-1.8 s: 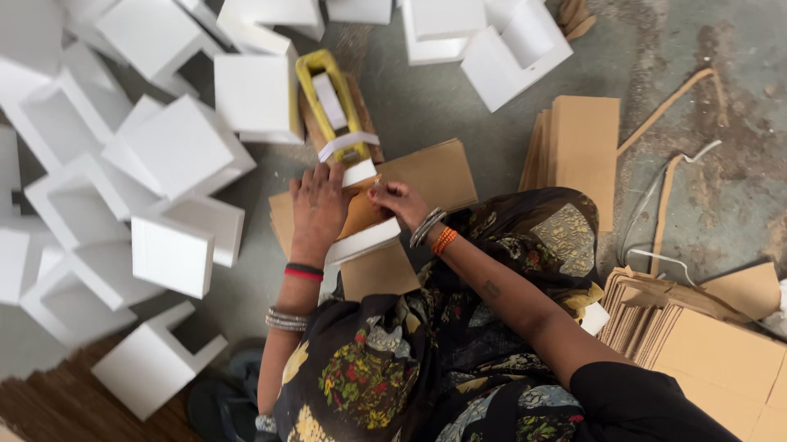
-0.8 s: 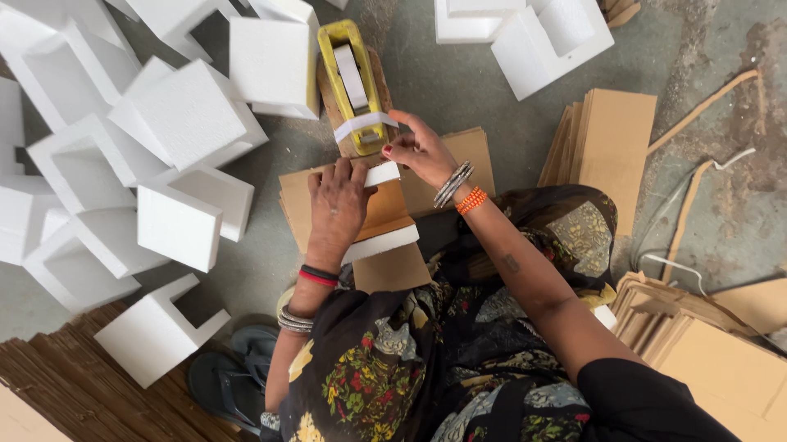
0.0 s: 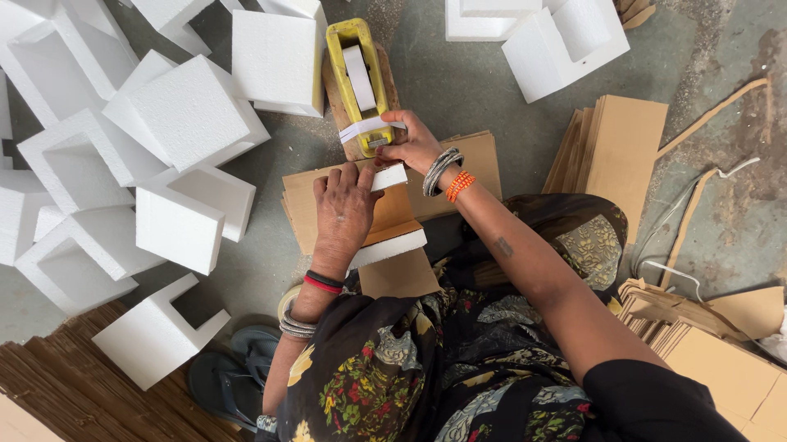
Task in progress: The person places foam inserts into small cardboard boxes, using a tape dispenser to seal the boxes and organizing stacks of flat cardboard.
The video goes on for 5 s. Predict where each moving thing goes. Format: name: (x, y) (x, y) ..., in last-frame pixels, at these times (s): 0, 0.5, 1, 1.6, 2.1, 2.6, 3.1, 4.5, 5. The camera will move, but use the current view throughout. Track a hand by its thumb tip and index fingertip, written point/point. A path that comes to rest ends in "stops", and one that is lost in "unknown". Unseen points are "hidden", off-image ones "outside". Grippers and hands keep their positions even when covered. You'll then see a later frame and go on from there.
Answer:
white foam insert with cardboard wrap: (387, 217) (388, 219) (385, 214) (418, 183) (463, 156) (383, 218) (334, 237) (435, 183) (651, 148)
stack of flat cardboard strips: (416, 188) (416, 188) (416, 188) (416, 188) (371, 191) (307, 252) (263, 274) (278, 266) (450, 118)
left hand: (379, 196)/(370, 163) (374, 198)/(370, 173) (379, 195)/(367, 174) (298, 179)/(274, 160) (314, 212)/(281, 199) (246, 278)/(225, 273) (219, 303)/(196, 300) (240, 288)/(202, 260) (439, 125)/(411, 52)
right hand: (382, 151)/(385, 121) (385, 164)/(397, 122) (407, 152)/(411, 129) (439, 178)/(433, 170) (488, 156)/(483, 141) (394, 210)/(390, 191) (354, 223)/(353, 196) (471, 184)/(445, 173) (702, 169)/(669, 133)

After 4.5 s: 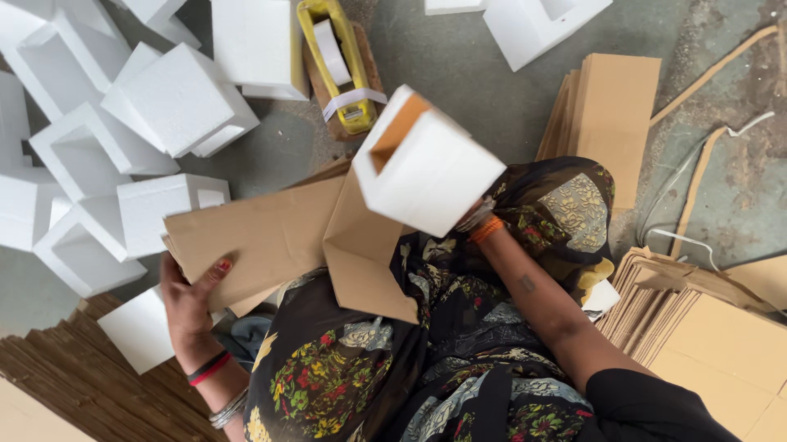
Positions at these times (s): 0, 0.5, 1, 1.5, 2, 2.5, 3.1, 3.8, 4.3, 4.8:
white foam insert with cardboard wrap: (424, 162) (636, 109) (668, 131) (662, 119) (678, 128) (677, 134) (638, 121) (457, 119) (414, 164) (398, 160)
stack of flat cardboard strips: (264, 241) (419, 84) (450, 59) (452, 71) (441, 75) (483, 48) stops
stack of flat cardboard strips: (255, 301) (255, 301) (255, 301) (255, 301) (255, 301) (255, 301) (314, 215) (378, 193) stops
left hand: (228, 261)/(193, 237) (406, 89)/(377, 19) (437, 23)/outside (424, 66)/(422, 46) (439, 159)/(416, 152) (455, 128)/(444, 104) (322, 227)/(292, 192) (395, 185)/(412, 197) (379, 213)/(379, 207) (382, 156)/(362, 130)
right hand: (459, 160)/(434, 152) (689, 126)/(654, 92) (735, 146)/(702, 114) (731, 130)/(700, 101) (752, 140)/(721, 110) (747, 140)/(719, 115) (694, 124)/(665, 104) (502, 105)/(487, 100) (429, 144)/(434, 124) (406, 147)/(414, 114)

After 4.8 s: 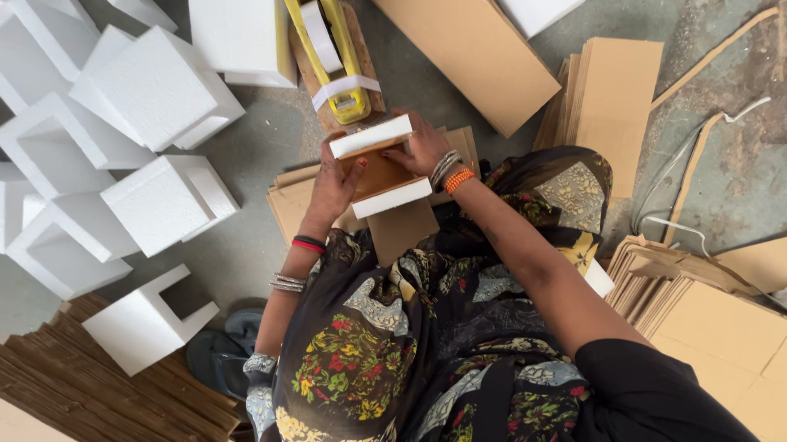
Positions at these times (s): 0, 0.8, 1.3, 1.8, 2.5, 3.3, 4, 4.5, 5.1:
white foam insert with cardboard wrap: (380, 167) (385, 170) (381, 169) (384, 173) (382, 166) (383, 182) (395, 189) (404, 211) (408, 217)
left hand: (363, 164)/(342, 137) (348, 152)/(348, 135) (358, 159)/(340, 133) (355, 159)/(344, 138) (352, 161)/(343, 138) (364, 164)/(351, 136) (369, 175)/(356, 152) (375, 193)/(366, 173) (389, 202)/(383, 174)
right hand: (388, 153)/(397, 118) (387, 155)/(390, 100) (388, 146)/(393, 120) (345, 95)/(353, 97) (368, 175)/(369, 176) (366, 142)/(370, 111) (356, 129)/(350, 82) (371, 157)/(370, 127) (376, 161)/(368, 149)

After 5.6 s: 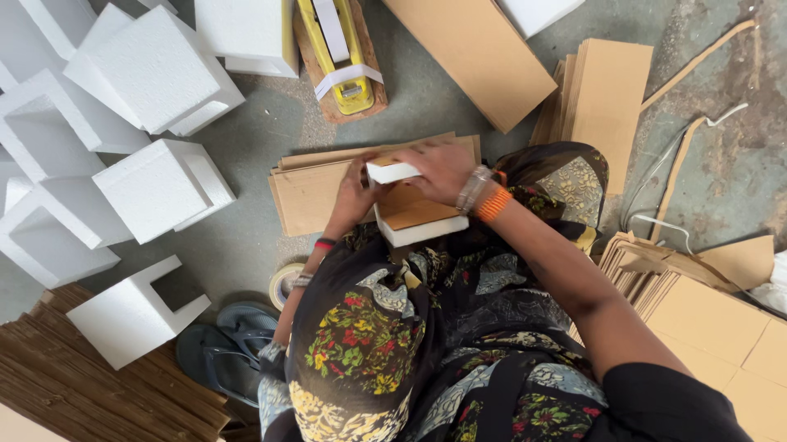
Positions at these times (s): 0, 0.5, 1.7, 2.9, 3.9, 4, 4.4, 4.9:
white foam insert with cardboard wrap: (413, 204) (440, 120) (383, 178) (364, 163) (362, 161) (364, 163) (363, 161) (371, 174)
left hand: (392, 185)/(375, 156) (414, 168)/(377, 124) (380, 155)/(376, 119) (352, 143)/(338, 115) (352, 138)/(339, 113) (352, 138)/(339, 113) (350, 138)/(340, 112) (358, 153)/(350, 129)
right hand: (411, 179)/(396, 151) (474, 143)/(480, 109) (390, 156)/(389, 114) (385, 90)/(377, 77) (370, 138)/(384, 132) (371, 145)/(392, 127) (363, 106)/(367, 64) (358, 106)/(359, 62)

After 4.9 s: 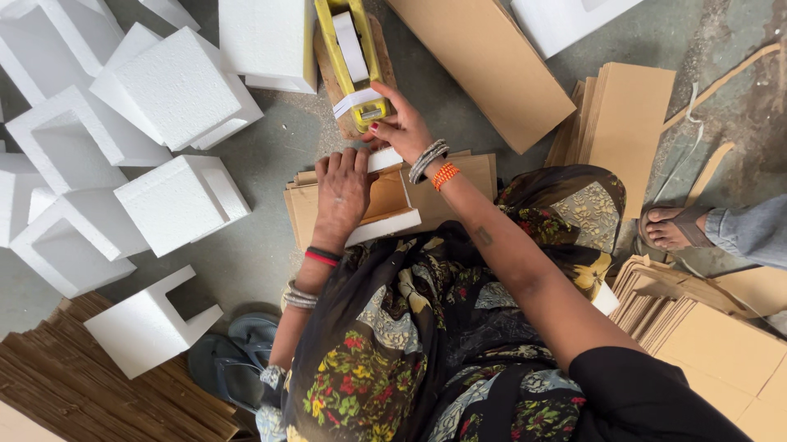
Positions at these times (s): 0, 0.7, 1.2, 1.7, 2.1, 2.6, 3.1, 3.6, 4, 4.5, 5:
white foam insert with cardboard wrap: (385, 196) (386, 211) (389, 193) (389, 178) (398, 182) (397, 181) (403, 199) (407, 206) (410, 215) (413, 221) (418, 201)
left hand: (373, 175)/(366, 152) (381, 195)/(378, 171) (364, 187)/(354, 157) (370, 173)/(359, 146) (372, 176)/(368, 147) (379, 178)/(370, 152) (383, 188)/(375, 163) (387, 192)/(374, 167) (387, 200)/(366, 181) (388, 203)/(367, 182) (392, 195)/(377, 162)
right hand: (374, 127)/(376, 83) (402, 155)/(411, 124) (416, 138)/(393, 118) (377, 160)/(378, 159) (380, 188)/(377, 186) (381, 195)/(397, 188) (369, 144)/(376, 85) (378, 136)/(381, 87) (383, 169)/(381, 132) (401, 204)/(398, 163) (455, 200)/(446, 173)

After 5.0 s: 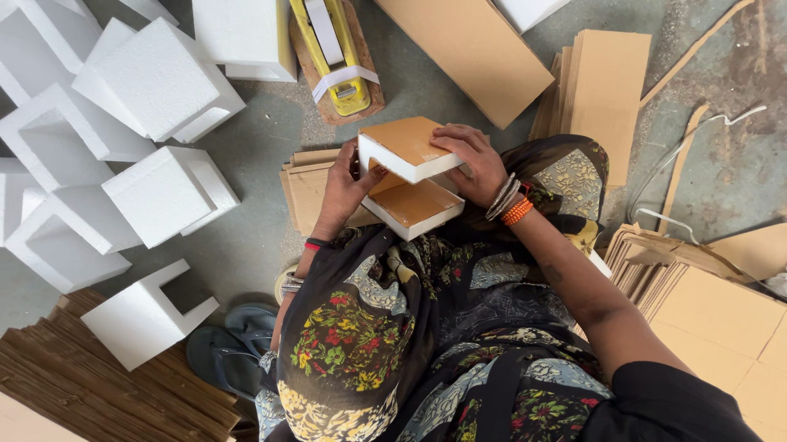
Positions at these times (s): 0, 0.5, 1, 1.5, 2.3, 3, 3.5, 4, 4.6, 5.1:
white foam insert with cardboard wrap: (409, 174) (402, 181) (397, 180) (386, 179) (385, 155) (401, 157) (395, 152) (390, 175) (391, 186) (414, 188)
left hand: (384, 171)/(368, 139) (383, 172)/(363, 125) (379, 168)/(356, 130) (359, 169)/(349, 143) (369, 149)/(361, 134) (370, 153)/(362, 131) (375, 157)/(356, 133) (361, 164)/(357, 139) (366, 174)/(359, 153) (388, 182)/(386, 157)
right hand: (445, 171)/(434, 141) (432, 170)/(430, 138) (424, 170)/(427, 139) (434, 198)/(428, 159) (383, 145)/(379, 147) (384, 157)/(382, 152) (378, 166)/(375, 159) (380, 119)/(387, 69) (369, 133)/(372, 80) (400, 157)/(407, 111)

